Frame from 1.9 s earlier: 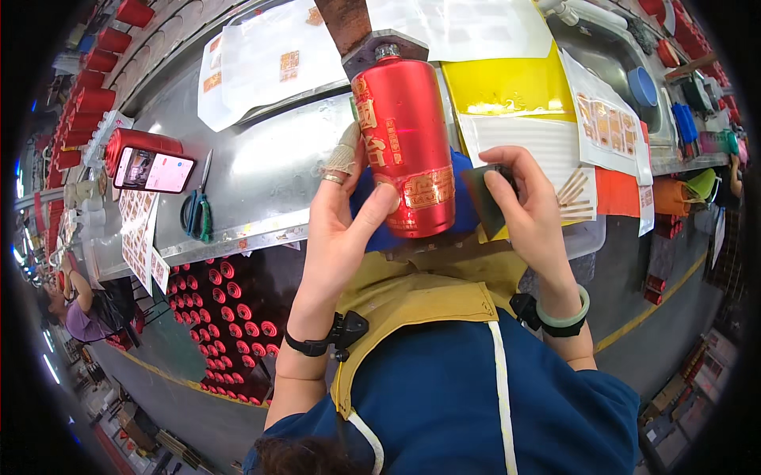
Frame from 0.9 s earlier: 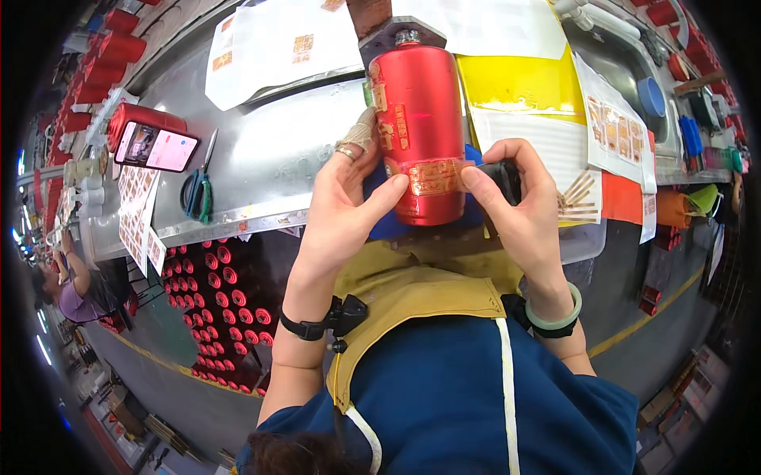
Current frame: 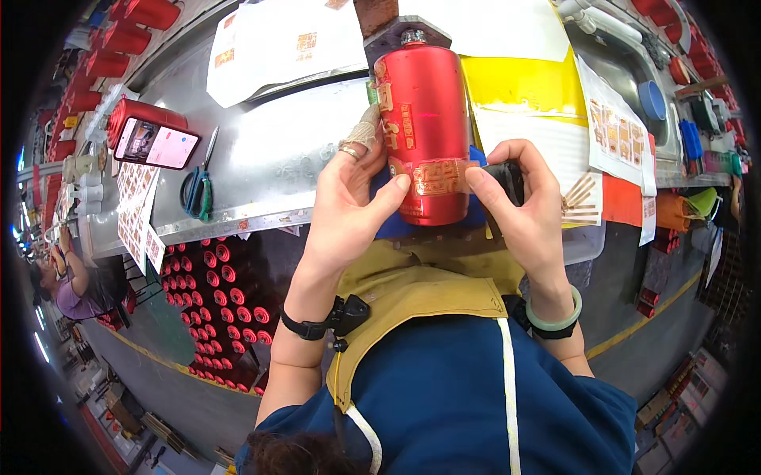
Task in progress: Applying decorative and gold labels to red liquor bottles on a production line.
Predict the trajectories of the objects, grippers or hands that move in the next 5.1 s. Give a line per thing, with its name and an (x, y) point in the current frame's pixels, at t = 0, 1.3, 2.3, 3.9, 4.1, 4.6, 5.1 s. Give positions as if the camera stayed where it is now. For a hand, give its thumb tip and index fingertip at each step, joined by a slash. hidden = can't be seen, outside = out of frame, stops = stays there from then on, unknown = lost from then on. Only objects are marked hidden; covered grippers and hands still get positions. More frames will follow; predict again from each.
dark green squeegee: (503, 183) (500, 182) (491, 185) (439, 124) (461, 118) (520, 102) (525, 130)
gold band label: (438, 177) (439, 178) hidden (458, 172) stops
left hand: (410, 177)/(387, 118) (431, 178)/(387, 112) unknown
right hand: (470, 175)/(487, 166) (467, 173)/(484, 166) (489, 170)/(491, 154) (464, 156)/(454, 138) (444, 201)/(426, 179) (512, 105)/(518, 82) (526, 125)/(536, 106)

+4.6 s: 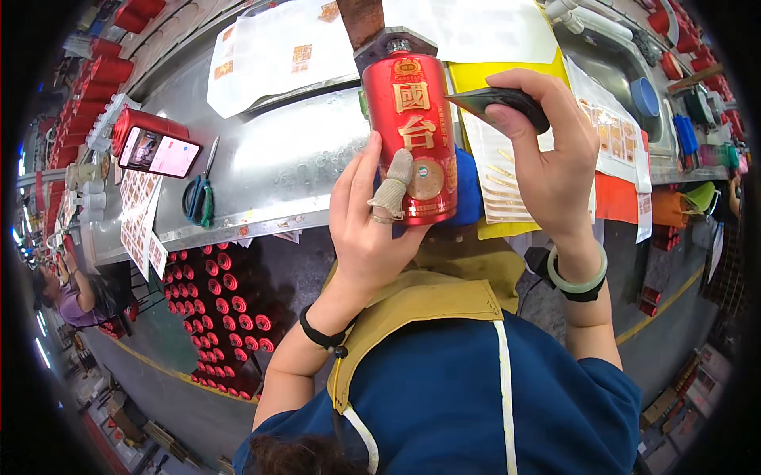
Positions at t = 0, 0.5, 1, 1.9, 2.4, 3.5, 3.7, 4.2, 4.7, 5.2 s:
dark green squeegee: (502, 104) (509, 131) (506, 173) (494, 199) (458, 193) (478, 194) (479, 192) (490, 175) (489, 172) (489, 167)
gold band label: (449, 173) (446, 174) (444, 174) (442, 172) (442, 169) (418, 180) (417, 180) (419, 178) (413, 183) (410, 183)
left hand: (421, 208)/(411, 155) (420, 210)/(407, 145) (434, 188)/(395, 131) (445, 186)/(384, 122) (441, 232)/(368, 122) (382, 178)/(370, 126) (387, 180)/(372, 126) (402, 185)/(382, 144) (395, 184)/(375, 133) (381, 180)/(363, 142)
right hand: (495, 107)/(498, 85) (510, 127)/(519, 107) (475, 172)/(481, 144) (453, 201)/(461, 168) (482, 201)/(475, 187) (428, 224)/(457, 135) (429, 226)/(458, 136) (446, 176)/(454, 133) (444, 178)/(449, 134) (440, 178)/(448, 132)

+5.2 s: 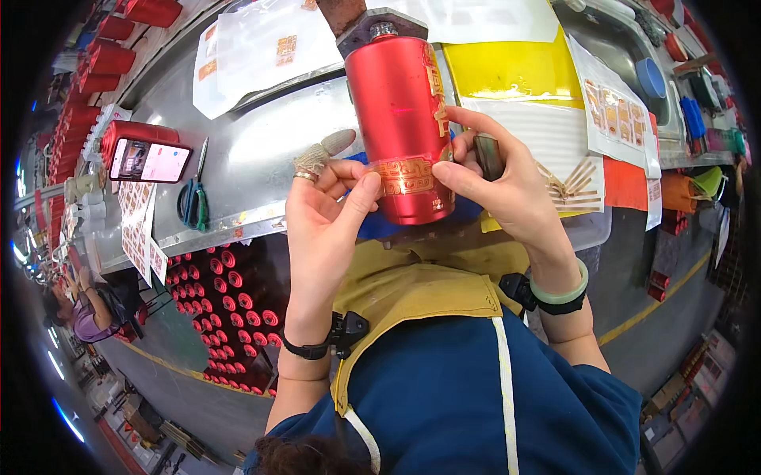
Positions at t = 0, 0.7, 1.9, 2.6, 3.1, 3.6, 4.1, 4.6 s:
dark green squeegee: (489, 156) (488, 156) (481, 156) (447, 165) (415, 141) (463, 110) (517, 78) (520, 108)
gold band label: (403, 177) (407, 177) (403, 176) (405, 174) (420, 171) (420, 159) (410, 172) (405, 169)
left hand: (371, 176)/(351, 135) (374, 178)/(352, 136) (372, 178)/(343, 132) (401, 207)/(374, 159) (404, 205)/(375, 157) (417, 210)/(370, 153) (415, 202)/(425, 152) (407, 205)/(372, 157)
right hand: (436, 170)/(443, 119) (437, 170)/(442, 118) (419, 173)/(442, 122) (468, 148)/(453, 116) (461, 172)/(436, 152) (425, 207)/(389, 186) (512, 76)/(512, 42) (521, 105)/(525, 73)

